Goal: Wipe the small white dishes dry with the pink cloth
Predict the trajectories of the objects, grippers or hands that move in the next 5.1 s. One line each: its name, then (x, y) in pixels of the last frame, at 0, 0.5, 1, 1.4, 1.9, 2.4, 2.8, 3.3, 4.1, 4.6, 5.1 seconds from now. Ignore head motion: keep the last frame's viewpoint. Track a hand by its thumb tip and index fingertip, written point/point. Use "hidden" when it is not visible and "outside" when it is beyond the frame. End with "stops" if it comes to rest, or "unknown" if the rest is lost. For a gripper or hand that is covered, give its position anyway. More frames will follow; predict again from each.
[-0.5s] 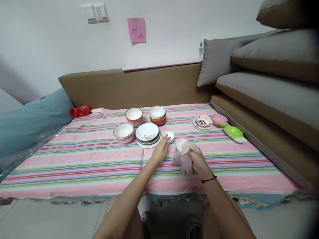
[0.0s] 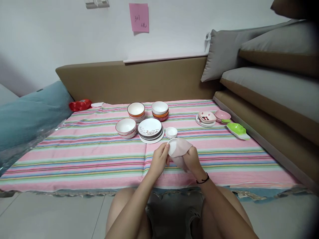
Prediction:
pink cloth: (180, 152) (179, 153) (178, 154) (176, 151) (177, 151) (178, 151) (176, 153) (172, 153) (171, 153) (171, 158) (170, 160)
small white dish: (173, 147) (171, 149) (170, 150) (167, 145) (175, 143) (178, 143) (173, 145) (170, 144) (165, 144) (168, 147) hidden
left hand: (170, 145)/(172, 152) (167, 144)/(169, 147) (168, 144)/(167, 149) (161, 140)/(164, 143) (169, 145)/(173, 144) (171, 146)/(174, 139) (179, 152)/(173, 140) (162, 138)/(163, 142) (167, 147)/(166, 142) (169, 151)/(172, 144) (168, 145)/(171, 145)
right hand: (180, 150)/(178, 150) (181, 150)/(179, 153) (180, 150)/(179, 153) (176, 151)/(173, 147) (178, 147)/(177, 142) (176, 147)/(177, 142) (177, 147)/(176, 146) (170, 148)/(172, 146) (174, 145)/(176, 139) (173, 146)/(172, 143) (174, 144)/(171, 142)

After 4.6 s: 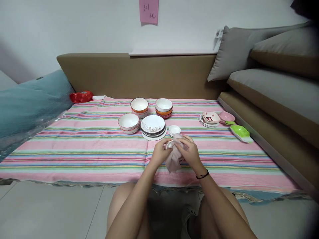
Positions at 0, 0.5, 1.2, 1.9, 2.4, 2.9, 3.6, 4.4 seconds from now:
left hand: (172, 149)/(175, 142) (171, 142)/(174, 143) (172, 143)/(175, 145) (172, 145)/(176, 146) (172, 141)/(173, 148) (170, 140)/(172, 145) (170, 143)/(169, 146) (173, 143)/(172, 148)
right hand: (177, 144)/(174, 141) (178, 143)/(174, 140) (177, 143)/(174, 143) (176, 144)/(175, 146) (174, 145)/(178, 152) (176, 144)/(176, 145) (174, 145)/(177, 150) (180, 144)/(177, 143)

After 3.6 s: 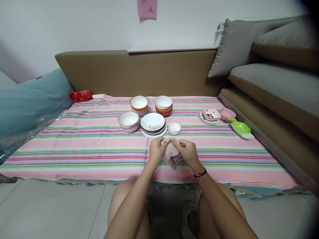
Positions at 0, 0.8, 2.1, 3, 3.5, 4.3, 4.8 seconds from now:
pink cloth: (172, 153) (174, 155) (175, 154) (176, 153) stops
small white dish: (168, 141) (173, 145) (172, 144) (173, 145) stops
left hand: (169, 140)/(169, 144) (172, 140)/(171, 146) (170, 138)/(171, 148) (171, 140)/(174, 149) (174, 147)/(174, 136) (181, 157)/(175, 135) (178, 155)/(174, 134)
right hand: (173, 142)/(176, 148) (179, 141)/(176, 140) (179, 139)/(176, 141) (178, 140)/(176, 139) (180, 138)/(179, 138) stops

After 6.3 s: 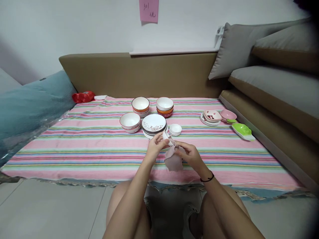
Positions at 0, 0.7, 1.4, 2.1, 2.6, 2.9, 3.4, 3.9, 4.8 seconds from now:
left hand: (170, 140)/(167, 133) (174, 144)/(167, 133) (173, 143)/(168, 132) (168, 138)/(168, 139) (171, 144)/(167, 136) (163, 134)/(169, 141) (172, 143)/(168, 140) (162, 133)/(171, 143) (167, 138)/(170, 141)
right hand: (174, 151)/(171, 143) (176, 148)/(171, 143) (177, 148)/(173, 146) (176, 149)/(172, 150) (175, 148)/(172, 151) (176, 147)/(172, 149) (175, 148)/(175, 150) stops

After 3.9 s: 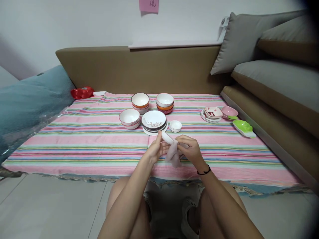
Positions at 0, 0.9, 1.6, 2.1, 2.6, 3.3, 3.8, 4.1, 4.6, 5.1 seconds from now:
left hand: (162, 130)/(171, 140) (166, 135)/(169, 138) (167, 135)/(170, 139) (164, 133)/(170, 137) (164, 132)/(171, 140) (169, 135)/(171, 143) unknown
right hand: (176, 144)/(173, 145) (176, 144)/(174, 146) (175, 146)/(175, 146) (176, 144)/(172, 145) (176, 146)/(172, 148) (176, 146)/(173, 147) (175, 146)/(171, 147) (176, 144)/(172, 145) (176, 144)/(172, 145) (171, 150)/(166, 150)

